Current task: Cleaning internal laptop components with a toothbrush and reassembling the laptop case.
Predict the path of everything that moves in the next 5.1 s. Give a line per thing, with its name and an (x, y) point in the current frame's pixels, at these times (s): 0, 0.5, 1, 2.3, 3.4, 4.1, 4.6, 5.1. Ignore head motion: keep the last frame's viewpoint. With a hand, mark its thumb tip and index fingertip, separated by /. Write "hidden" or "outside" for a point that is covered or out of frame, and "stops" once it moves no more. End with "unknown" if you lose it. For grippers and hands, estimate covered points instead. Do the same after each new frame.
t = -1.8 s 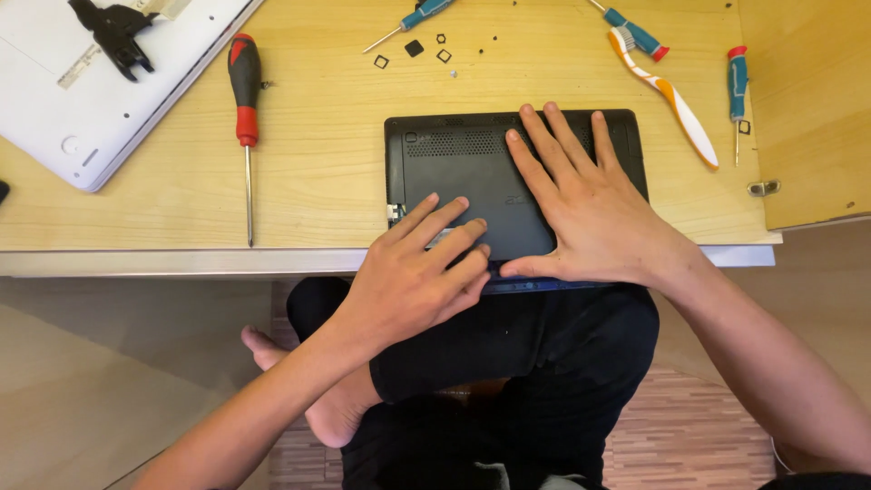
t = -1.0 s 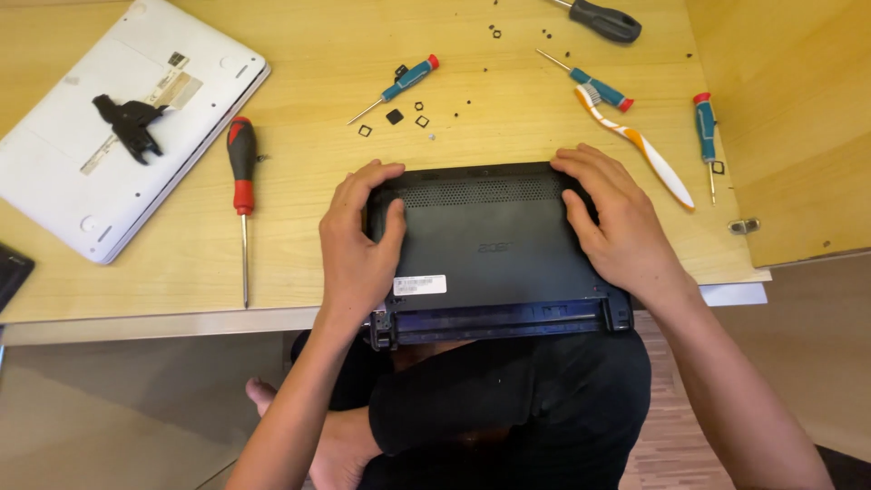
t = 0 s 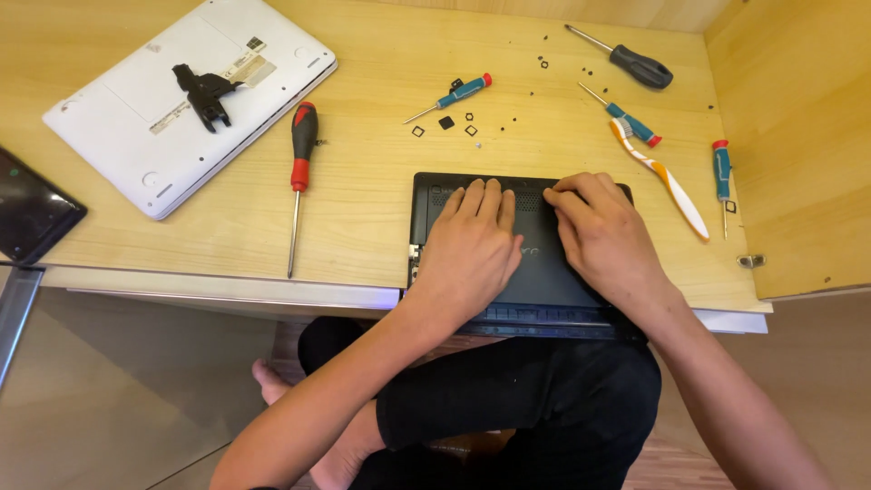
black plastic corner cover piece: (205, 94) (205, 94) (205, 94) (205, 94) (398, 267) (400, 272) (398, 277) (398, 281)
left hand: (516, 234)/(504, 195) (526, 241)/(516, 189) (544, 246)/(527, 180) (400, 125)/(405, 69) (397, 288)/(386, 254) (404, 295)/(398, 268) (404, 298)/(387, 272) (401, 303)/(390, 274)
right hand: (562, 205)/(552, 198) (563, 210)/(557, 188) (534, 215)/(527, 173) (590, 208)/(585, 186) (635, 198)/(620, 198) (608, 202)/(599, 201) (473, 282)/(475, 265) (474, 286)/(474, 268)

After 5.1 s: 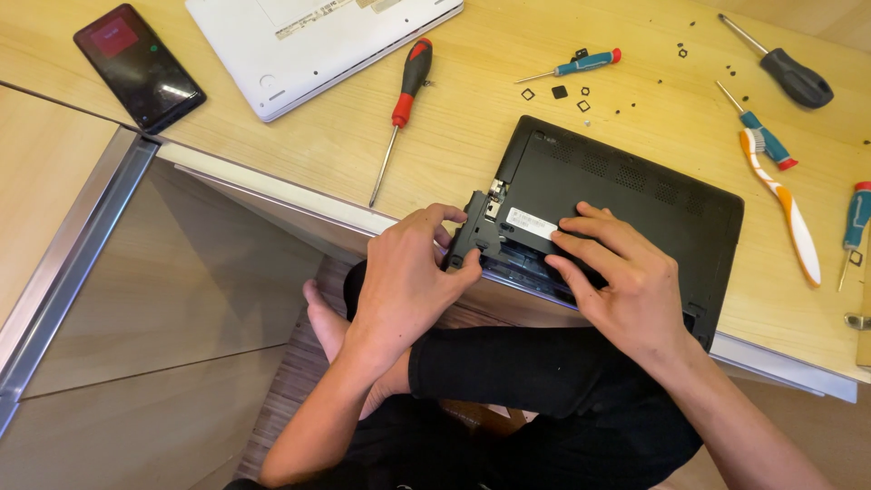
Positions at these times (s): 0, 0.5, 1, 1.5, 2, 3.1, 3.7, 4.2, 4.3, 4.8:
black plastic corner cover piece: (475, 231) (472, 226) (487, 233) (483, 236) (484, 239) (492, 244) (490, 237) stops
left hand: (472, 254)/(467, 223) (469, 248)/(461, 214) (505, 249)/(486, 209) (493, 270)/(479, 216) (492, 247)/(507, 204) (488, 294)/(499, 241) (487, 281)/(503, 229) (494, 270)/(495, 219) (493, 270)/(493, 219) (493, 271)/(501, 222)

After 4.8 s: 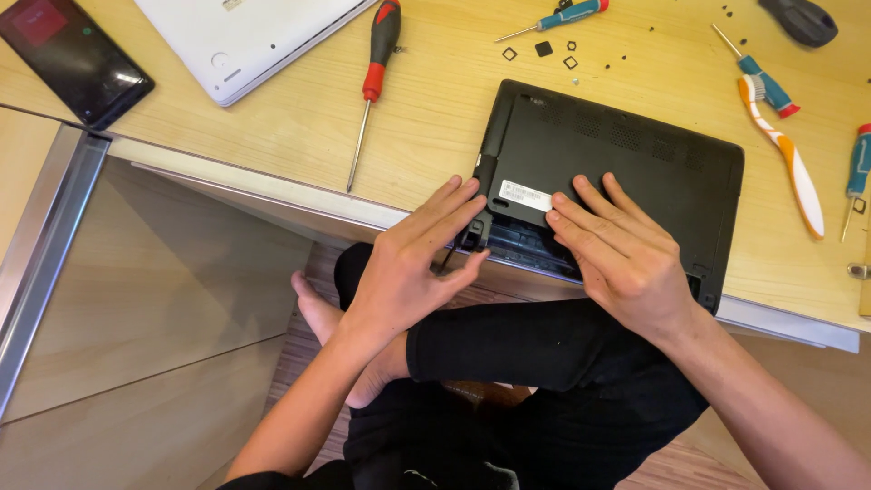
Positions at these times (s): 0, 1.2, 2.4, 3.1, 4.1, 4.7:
black Acer laptop: (611, 192) (613, 190) (619, 186) (609, 199) (610, 189) (626, 205)
black plastic corner cover piece: (478, 214) (476, 220) (486, 198) (479, 208) (479, 201) (516, 255)
left hand: (484, 250)/(489, 198) (475, 256)/(480, 206) (501, 247)/(492, 172) (488, 245)/(481, 185) (498, 243)/(486, 181) (491, 322)/(475, 258)
right hand: (555, 229)/(546, 216) (554, 228)/(542, 216) (558, 223)/(553, 219) (525, 241)/(515, 206) (540, 222)/(527, 215) (544, 281)/(537, 231)

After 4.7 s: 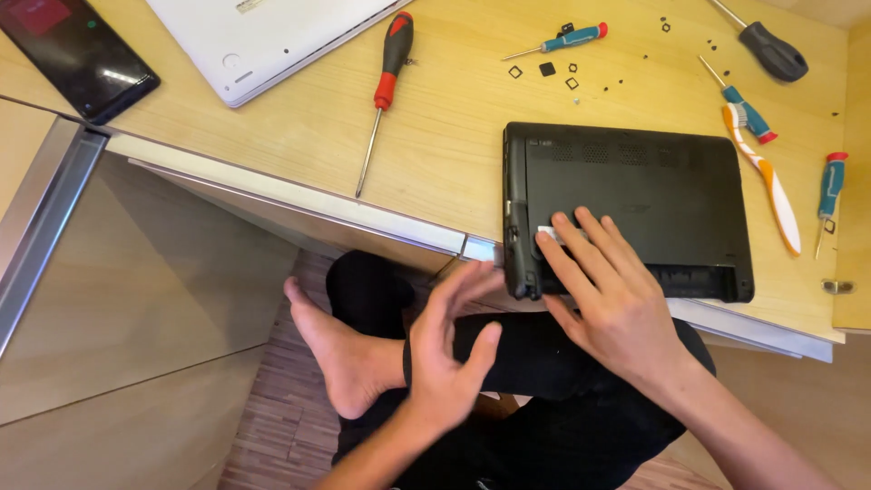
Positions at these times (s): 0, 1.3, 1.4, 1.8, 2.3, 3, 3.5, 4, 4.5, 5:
black Acer laptop: (626, 212) (639, 264) (635, 268) (640, 270) (638, 272) (642, 264) (640, 277) (643, 275) (598, 291) (587, 253)
black plastic corner cover piece: (520, 259) (576, 355) (569, 355) (569, 356) (567, 360) (579, 381) (576, 392) (565, 395) (470, 373) (453, 310)
left hand: (501, 321)/(484, 259) (549, 336)/(512, 275) (535, 320)/(503, 269) (538, 296)/(536, 275) (540, 308)/(526, 283) (580, 368)/(547, 307) (587, 372)/(539, 308) (568, 361)/(520, 284) (512, 325)/(488, 246) (516, 224)/(502, 188)
right hand: (546, 285)/(543, 236) (593, 379)/(602, 354) (589, 385)/(592, 360) (579, 385)/(584, 366) (579, 384)/(582, 370) (586, 403)/(608, 394) (582, 418)/(601, 388) (787, 388)/(845, 357) (683, 303)/(680, 248) (697, 226)/(682, 208)

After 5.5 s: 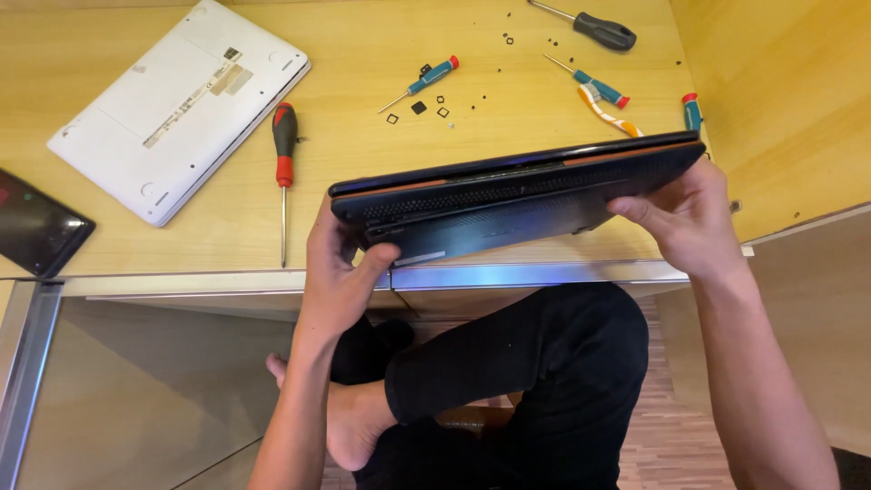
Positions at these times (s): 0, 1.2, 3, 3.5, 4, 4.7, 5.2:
black Acer laptop: (510, 201) (470, 181) hidden hidden outside stops
left hand: (403, 237)/(382, 207) (187, 155)/(205, 152) unknown
right hand: (610, 199)/(622, 167) (575, 192)/(555, 176) unknown

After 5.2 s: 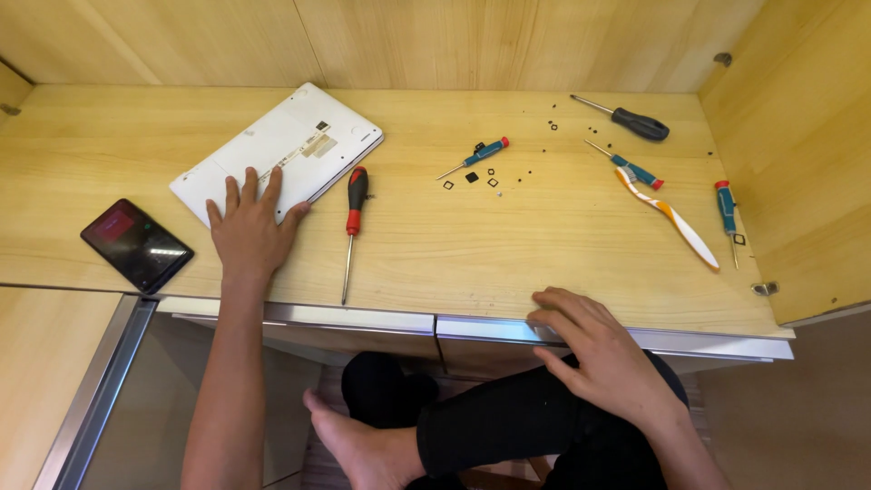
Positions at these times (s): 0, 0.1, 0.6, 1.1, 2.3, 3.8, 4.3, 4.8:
white laptop: (278, 158) (278, 158) (278, 158) (278, 158) (300, 172) (387, 142) stops
left hand: (307, 202)/(278, 169) (306, 202)/(282, 170) (338, 180)/(337, 146) (342, 180)/(349, 145) (265, 164)/(232, 156) unknown
right hand: (538, 352)/(530, 326) (539, 348)/(530, 324) (544, 345)/(535, 323) (544, 346)/(533, 324) (546, 345)/(533, 325) (565, 320)/(573, 324) stops

